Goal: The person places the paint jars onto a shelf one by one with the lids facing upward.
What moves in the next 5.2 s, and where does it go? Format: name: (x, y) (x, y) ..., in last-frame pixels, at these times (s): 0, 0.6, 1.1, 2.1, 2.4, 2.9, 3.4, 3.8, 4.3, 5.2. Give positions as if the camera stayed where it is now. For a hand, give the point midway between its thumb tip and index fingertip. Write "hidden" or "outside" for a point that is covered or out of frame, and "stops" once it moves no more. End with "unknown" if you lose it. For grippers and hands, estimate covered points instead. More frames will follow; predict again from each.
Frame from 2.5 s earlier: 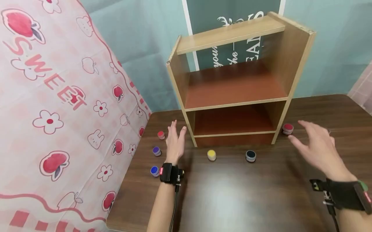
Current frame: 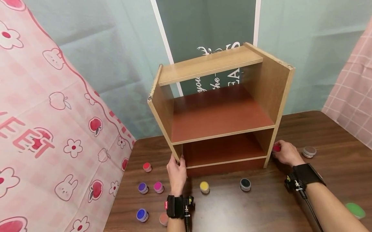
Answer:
crimson-lidded paint jar: (277, 149) (278, 149) (279, 148) (283, 151) (268, 159) (234, 154) (203, 142) (188, 136) (180, 135) (174, 132)
right hand: (282, 151) (283, 152) (284, 150) (288, 152) (272, 159) (239, 156) (208, 144) (193, 139) (185, 136) (179, 132)

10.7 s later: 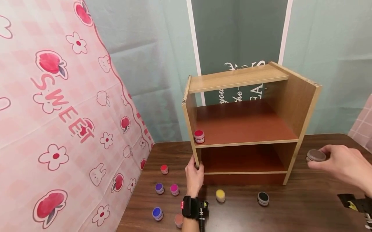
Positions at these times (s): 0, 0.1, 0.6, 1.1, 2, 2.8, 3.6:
brown-lidded paint jar: (316, 157) (310, 157) (262, 148) (231, 138) (220, 134) stops
right hand: (322, 161) (316, 161) (266, 152) (235, 143) (225, 139) (225, 137) (239, 138)

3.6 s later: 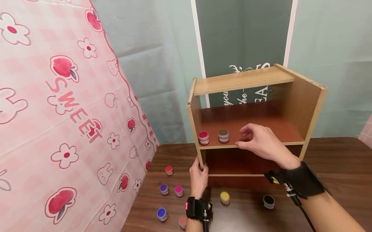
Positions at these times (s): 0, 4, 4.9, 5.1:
green-lidded paint jar: hidden hidden (264, 153) (258, 148)

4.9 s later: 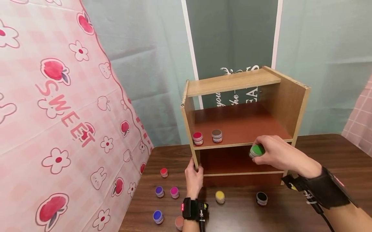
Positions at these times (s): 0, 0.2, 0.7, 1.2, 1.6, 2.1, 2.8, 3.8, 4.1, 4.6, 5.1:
green-lidded paint jar: (256, 151) (250, 146) (244, 138) (239, 136) (237, 134) stops
right hand: (261, 156) (253, 151) (247, 143) (243, 140) (241, 139) (241, 139) (242, 138) (270, 180) (273, 197) (269, 205) (268, 205)

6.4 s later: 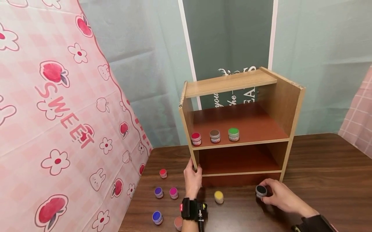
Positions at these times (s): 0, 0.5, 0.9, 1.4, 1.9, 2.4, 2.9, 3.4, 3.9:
black-lidded paint jar: (261, 191) (261, 177) (261, 165) (261, 151) (257, 140) (255, 137) (255, 134) stops
right hand: (266, 197) (265, 183) (266, 169) (266, 155) (263, 144) (261, 140) (261, 137) stops

